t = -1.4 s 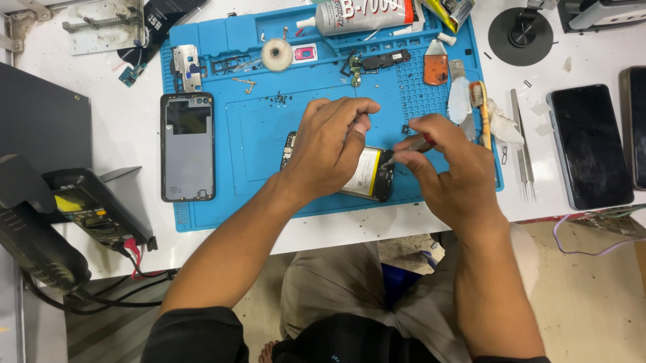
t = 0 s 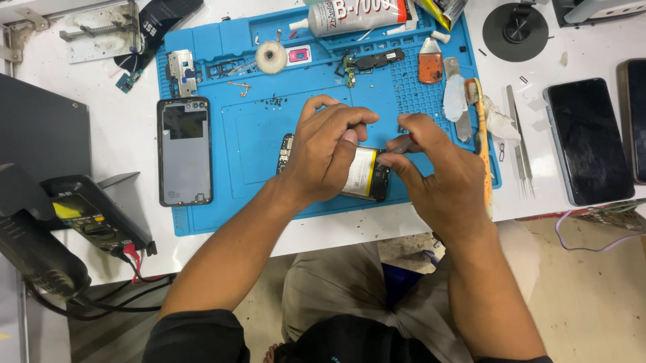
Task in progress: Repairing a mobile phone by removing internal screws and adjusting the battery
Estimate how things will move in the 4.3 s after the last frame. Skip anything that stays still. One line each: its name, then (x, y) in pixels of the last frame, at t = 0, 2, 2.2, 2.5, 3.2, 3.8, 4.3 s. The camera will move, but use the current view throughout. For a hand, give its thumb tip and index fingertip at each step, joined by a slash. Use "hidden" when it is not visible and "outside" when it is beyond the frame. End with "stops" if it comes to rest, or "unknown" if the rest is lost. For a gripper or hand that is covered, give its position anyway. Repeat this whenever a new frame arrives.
silver screwdriver with red cap: (401, 148) hidden hidden (626, 227) (463, 138) (461, 137) (466, 133)
left hand: (349, 131)/(374, 120) (348, 131)/(370, 117) (348, 131)/(371, 116) (358, 141)/(371, 122) (369, 155)/(370, 152) (394, 160)/(392, 150) (398, 153)/(394, 145)

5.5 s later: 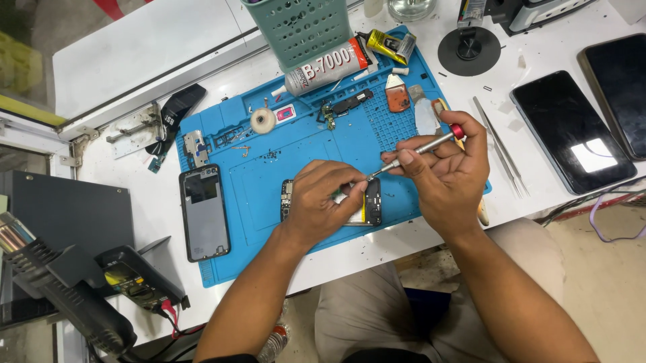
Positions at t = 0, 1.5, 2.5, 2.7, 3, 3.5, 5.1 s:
silver screwdriver with red cap: (419, 150) (423, 163) (398, 192) (387, 201) (385, 203) (383, 199) (421, 180)
left hand: (368, 180)/(366, 177) (363, 188)/(371, 186) (345, 179)/(362, 171) (346, 179)/(362, 171) (349, 177)/(363, 168) (349, 175)/(360, 164) (313, 162)/(317, 146)
right hand: (405, 152)/(445, 114) (410, 165)/(448, 133) (387, 204)/(391, 170) (387, 213)/(378, 179) (364, 215)/(369, 184) (378, 213)/(367, 174) (406, 192)/(433, 149)

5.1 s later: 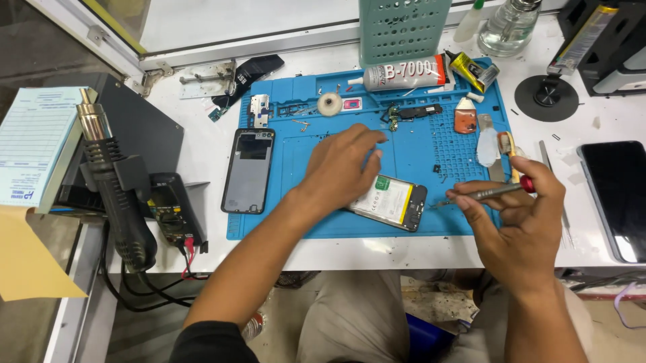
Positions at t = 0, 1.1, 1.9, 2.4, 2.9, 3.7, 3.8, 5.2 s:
opened phone with exposed battery: (376, 198) (362, 195) (378, 197) (376, 197) (376, 198) (386, 200) (405, 204) (414, 207)
silver screwdriver with red cap: (485, 194) (500, 201) (459, 203) (456, 203) (456, 207) (485, 208) (510, 210) (454, 213)
silver metal shield plate: (259, 111) hidden (363, 172) (346, 173) (343, 184) (352, 188) (367, 197) (378, 206)
left hand: (376, 151)/(383, 138) (341, 175)/(342, 146) (367, 171)/(372, 169) (351, 176)/(352, 170) (349, 181)/(352, 163) (345, 219)/(361, 172) (364, 228)/(373, 181) (379, 221)/(386, 192)
right hand: (462, 203)/(510, 166) (469, 202)/(525, 175) (444, 199)/(490, 188) (443, 196)/(488, 188) (443, 201)/(485, 192) (471, 200)/(523, 197) (499, 200)/(557, 200) (440, 211)/(485, 188)

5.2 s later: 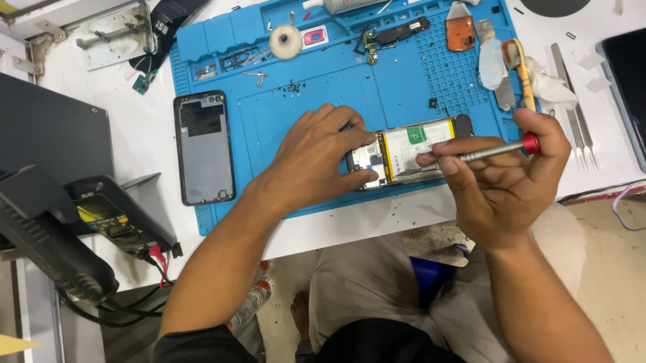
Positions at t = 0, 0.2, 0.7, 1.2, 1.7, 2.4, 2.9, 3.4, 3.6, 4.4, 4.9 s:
silver screwdriver with red cap: (469, 157) (464, 151) (462, 152) (462, 159) (477, 156) (474, 156) (476, 157) (457, 161) (439, 169) (407, 181) (409, 165)
left hand: (372, 178)/(375, 141) (374, 174)/(379, 141) (391, 168)/(393, 157) (389, 163)/(389, 171) (386, 160)/(390, 170) (386, 161)/(384, 176) (387, 161)/(385, 174) (375, 159)/(387, 141) (373, 174)/(380, 138) (379, 176)/(378, 143) (380, 176)/(376, 148)
right hand: (450, 156)/(511, 118) (447, 150)/(506, 114) (447, 156)/(507, 125) (446, 164)/(505, 133) (466, 157)/(534, 131) (461, 156)/(529, 130) (463, 158)/(529, 133) (442, 168)/(495, 131) (425, 177)/(463, 134) (406, 192)/(417, 151) (385, 178)/(410, 146)

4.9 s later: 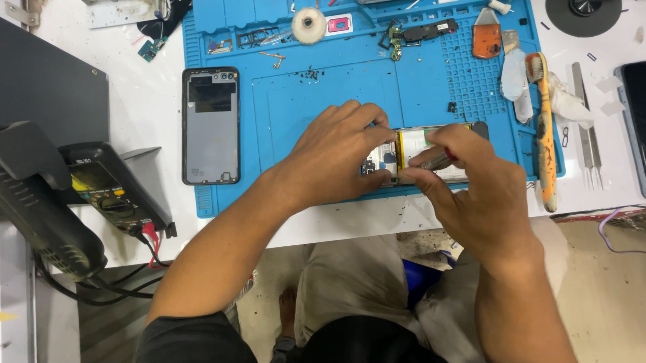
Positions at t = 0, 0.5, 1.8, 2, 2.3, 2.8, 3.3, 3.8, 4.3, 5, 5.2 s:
silver screwdriver with red cap: (429, 165) (430, 164) (443, 154) (445, 155) (445, 155) (439, 163) (492, 147) (482, 147) (483, 150) (453, 122) (451, 122)
left hand: (393, 174)/(392, 145) (386, 178)/(394, 143) (395, 180)/(399, 179) (392, 180)/(397, 179) (392, 179)/(397, 180) (390, 157)/(391, 164) (391, 150)/(396, 162) (395, 153)/(398, 164) (396, 153)/(402, 159) (371, 134)/(376, 134) (370, 135)/(378, 135)
right hand: (403, 176)/(433, 146) (409, 177)/(438, 133) (420, 170)/(451, 125) (421, 173)/(453, 125) (429, 170)/(454, 122) (414, 174)/(449, 140) (459, 146)/(539, 120) (454, 145)/(530, 120) (452, 149)/(528, 126) (426, 123)/(474, 97) (423, 125)/(469, 97)

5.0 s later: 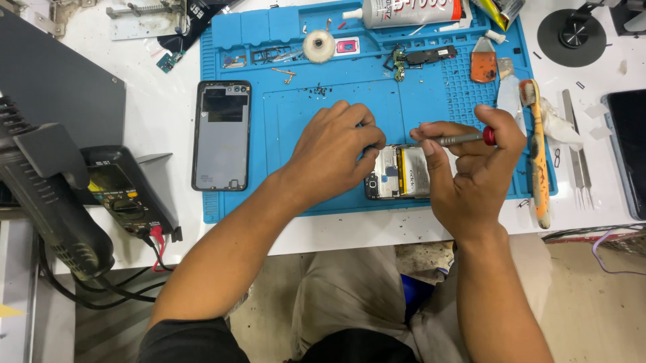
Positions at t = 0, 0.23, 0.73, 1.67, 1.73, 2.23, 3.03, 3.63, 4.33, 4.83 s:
silver screwdriver with red cap: (454, 140) (452, 140) (435, 129) (417, 110) (416, 110) (425, 112) (429, 112) (425, 118) (429, 120) (441, 114)
left hand: (375, 149)/(380, 149) (374, 149)/(382, 150) (374, 153)/(378, 159) (382, 170)/(382, 158) (382, 170)/(382, 158) (379, 168)/(376, 162) (378, 167)/(374, 163) (381, 160)/(373, 165) (382, 155)/(378, 159) (385, 151)/(385, 146)
right hand: (428, 140)/(474, 118) (425, 141)/(469, 118) (418, 142)/(444, 94) (416, 128)/(406, 78) (416, 127)/(406, 76) (413, 125)/(426, 78) (400, 126)/(429, 89) (406, 129)/(427, 88) (402, 136)/(435, 93) (415, 130)/(453, 79)

